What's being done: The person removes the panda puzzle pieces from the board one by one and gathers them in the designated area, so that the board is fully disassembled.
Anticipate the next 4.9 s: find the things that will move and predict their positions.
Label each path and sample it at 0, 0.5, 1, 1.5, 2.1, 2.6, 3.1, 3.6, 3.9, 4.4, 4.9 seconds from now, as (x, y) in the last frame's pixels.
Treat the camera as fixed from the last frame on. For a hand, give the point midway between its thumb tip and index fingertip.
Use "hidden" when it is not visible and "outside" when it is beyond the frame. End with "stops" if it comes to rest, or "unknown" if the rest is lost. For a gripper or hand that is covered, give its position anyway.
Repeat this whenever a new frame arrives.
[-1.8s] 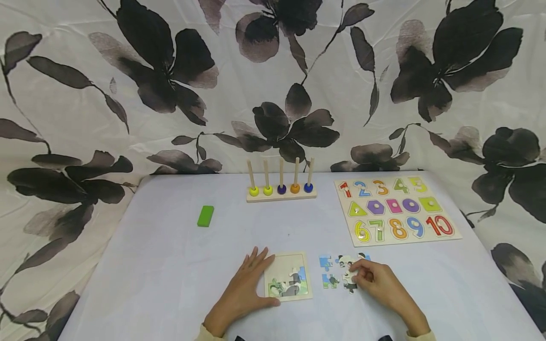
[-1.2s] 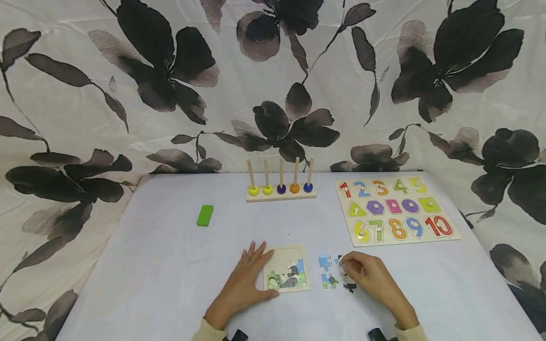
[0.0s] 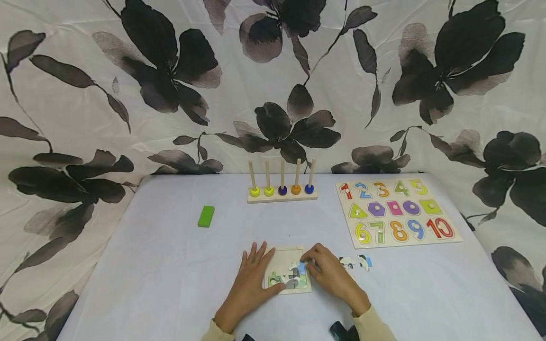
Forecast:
blue-edged puzzle piece with panda arm: (299, 269) (299, 270) (298, 270) (320, 268) (362, 271) (371, 281) stops
right hand: (295, 262) (296, 262) (294, 263) (315, 260) (356, 262) (364, 272) (363, 274) (363, 274) (363, 273) (349, 264) (278, 267)

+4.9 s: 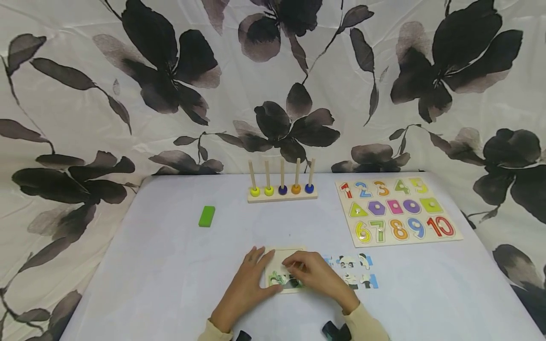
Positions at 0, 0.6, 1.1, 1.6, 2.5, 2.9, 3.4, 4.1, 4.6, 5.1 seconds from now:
light green corner puzzle piece: (275, 279) (275, 279) (274, 279) (275, 280) (284, 273) (318, 270) (335, 298) (337, 305) (335, 304) (335, 309)
right hand: (278, 266) (270, 269) (270, 270) (269, 272) (277, 266) (310, 264) (327, 290) (328, 298) (328, 298) (320, 289)

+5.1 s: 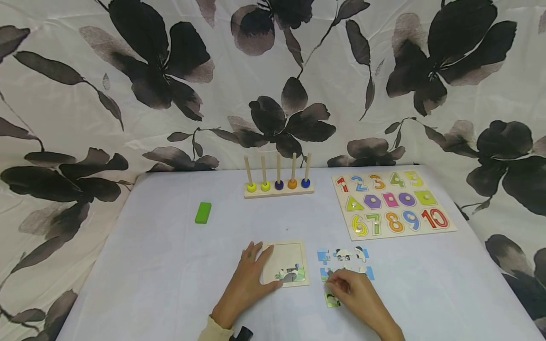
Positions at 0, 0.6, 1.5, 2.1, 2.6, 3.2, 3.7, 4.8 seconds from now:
dark puzzle piece with panda legs: (287, 277) (287, 277) (285, 275) (285, 276) (284, 278) (288, 273) (313, 268) (351, 293)
right hand: (317, 283) (285, 266) (283, 268) (282, 267) (279, 272) (284, 265) (308, 259) (346, 283)

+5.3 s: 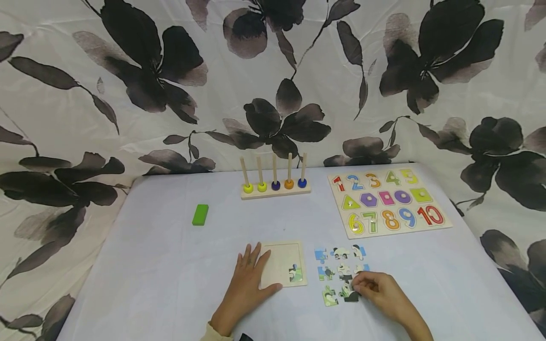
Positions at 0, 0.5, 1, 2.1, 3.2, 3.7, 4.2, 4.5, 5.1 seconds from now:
right hand: (342, 284) (343, 284) (343, 284) (337, 279) (287, 270) stops

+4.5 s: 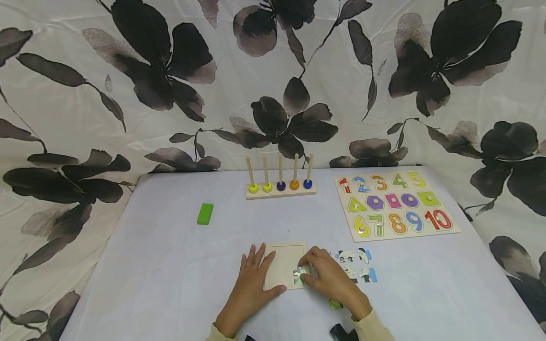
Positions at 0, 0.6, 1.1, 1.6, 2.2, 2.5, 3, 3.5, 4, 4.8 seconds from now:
green corner puzzle piece with panda paw: (300, 276) (299, 275) (298, 275) (297, 274) (297, 274) (299, 275) (306, 273) (332, 274) (356, 277) (376, 296)
right hand: (291, 270) (291, 271) (290, 272) (289, 272) (289, 272) (291, 271) (299, 270) (324, 273) (347, 275) (366, 292)

